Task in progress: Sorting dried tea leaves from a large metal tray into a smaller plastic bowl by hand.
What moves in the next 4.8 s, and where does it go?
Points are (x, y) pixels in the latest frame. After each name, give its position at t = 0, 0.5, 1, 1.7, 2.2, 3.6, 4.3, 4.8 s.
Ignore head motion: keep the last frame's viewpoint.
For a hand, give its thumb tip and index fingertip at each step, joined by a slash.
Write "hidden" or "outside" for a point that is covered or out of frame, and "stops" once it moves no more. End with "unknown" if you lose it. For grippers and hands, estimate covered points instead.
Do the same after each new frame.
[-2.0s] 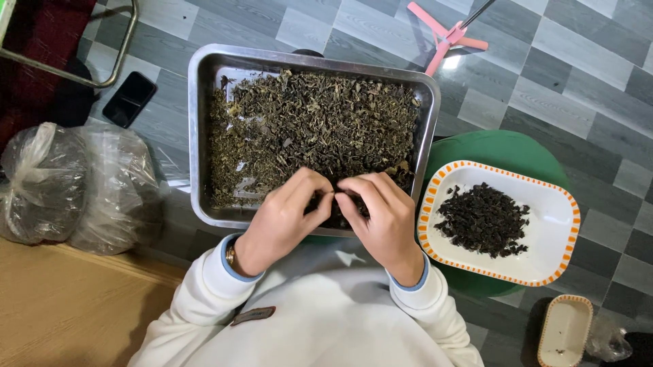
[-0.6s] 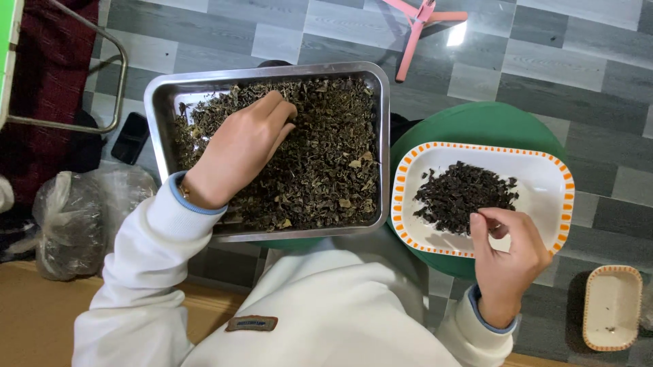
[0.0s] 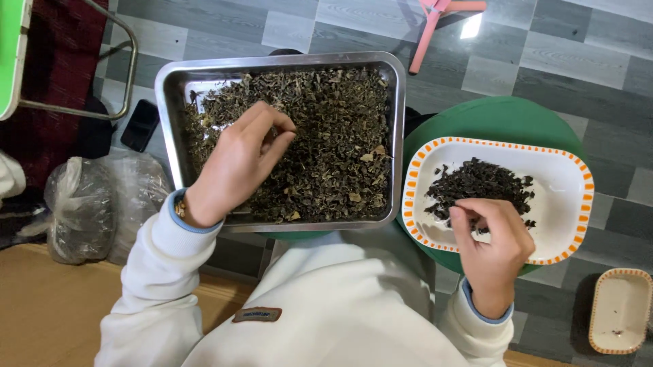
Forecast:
small dark dried tea leaf: hidden (306, 168) (308, 185) hidden hidden hidden hidden hidden
small dark dried tea leaf: hidden hidden hidden hidden hidden (269, 133) (316, 184) hidden
left hand: (289, 137)/(288, 130) (299, 170)/(304, 168) (299, 189)/(303, 189) (278, 179)/(280, 173) (248, 103)/(243, 91) (266, 143)/(264, 124) (315, 185)/(313, 174) (312, 196)/(322, 187)
right hand: (455, 208)/(464, 204) (354, 199)/(356, 192) (312, 184)/(311, 177) (394, 198)/(392, 189) (466, 205)/(474, 190) (425, 203)/(434, 189) (324, 188)/(319, 178) (322, 185)/(323, 179)

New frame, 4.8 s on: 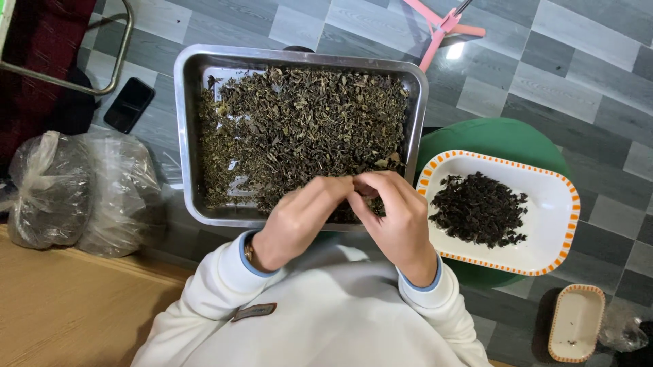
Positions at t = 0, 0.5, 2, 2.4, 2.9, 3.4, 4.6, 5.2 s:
left hand: (345, 193)/(357, 184) (357, 203)/(362, 199) (330, 186)/(324, 170) (346, 194)/(344, 167) (338, 187)/(336, 171) (341, 185)/(338, 173) (358, 197)/(363, 198) (343, 209)/(332, 202)
right hand: (353, 183)/(355, 177) (353, 199)/(357, 188) (381, 201)/(386, 188) (358, 193)/(363, 172) (363, 187)/(365, 179) (359, 187)/(362, 177) (362, 208)/(359, 197) (482, 221)/(489, 211)

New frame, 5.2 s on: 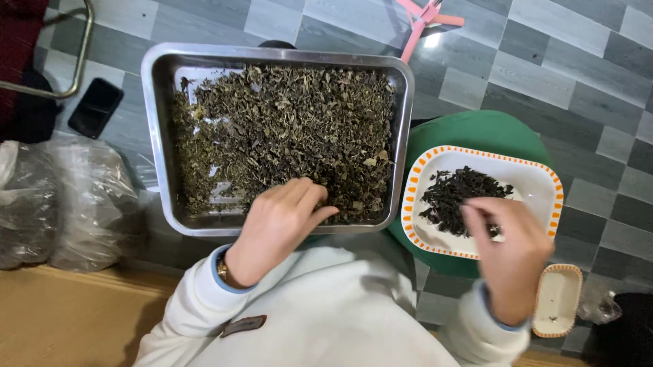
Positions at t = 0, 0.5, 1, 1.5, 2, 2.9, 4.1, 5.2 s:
left hand: (330, 206)/(318, 200) (312, 186)/(308, 175) (340, 186)/(330, 174) (336, 184)/(333, 176) (331, 187)/(331, 183) (328, 187)/(326, 184) (287, 172)/(294, 164) (276, 172)/(282, 172)
right hand: (467, 211)/(474, 201) (371, 201)/(377, 189) (356, 191)/(358, 178) (346, 185)/(347, 180) (345, 187)/(344, 182) (344, 185)/(340, 187) (353, 195)/(349, 193) (313, 160)/(312, 156)

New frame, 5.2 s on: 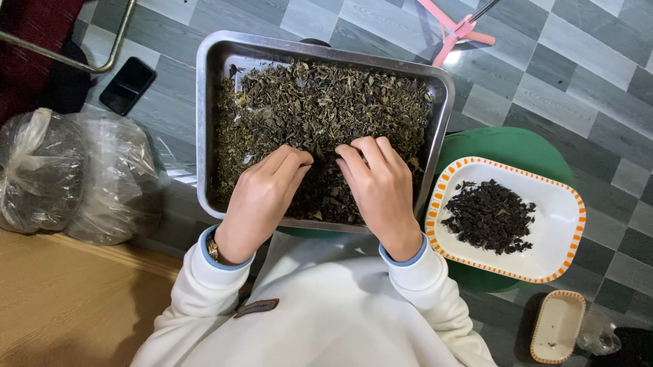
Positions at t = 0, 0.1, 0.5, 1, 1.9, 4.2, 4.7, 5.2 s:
left hand: (303, 163)/(309, 163) (305, 164)/(311, 163) (330, 185)/(344, 183) (365, 199)/(373, 199) (298, 97)/(300, 77) unknown
right hand: (339, 155)/(338, 150) (339, 155)/(340, 151) (353, 187)/(354, 181) (375, 190)/(351, 183) (508, 207)/(508, 204) (336, 217)/(338, 183) (345, 241)/(338, 217) (449, 250)/(447, 229)

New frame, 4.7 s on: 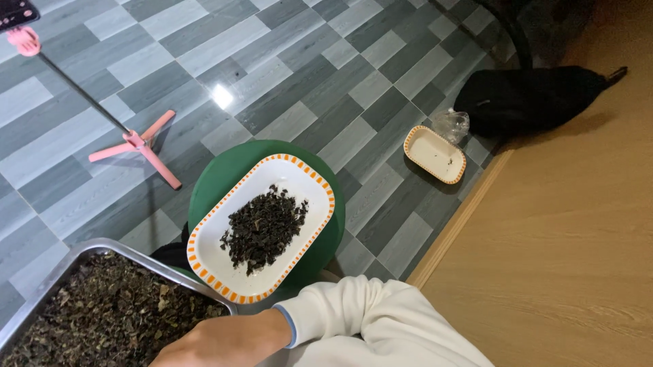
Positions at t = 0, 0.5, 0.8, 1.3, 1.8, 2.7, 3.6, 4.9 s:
right hand: outside (297, 253)/(281, 243) (289, 232)/(281, 222) (208, 313)/(188, 304) (215, 306)/(197, 298) (191, 366)/(176, 347) outside outside/(146, 364)

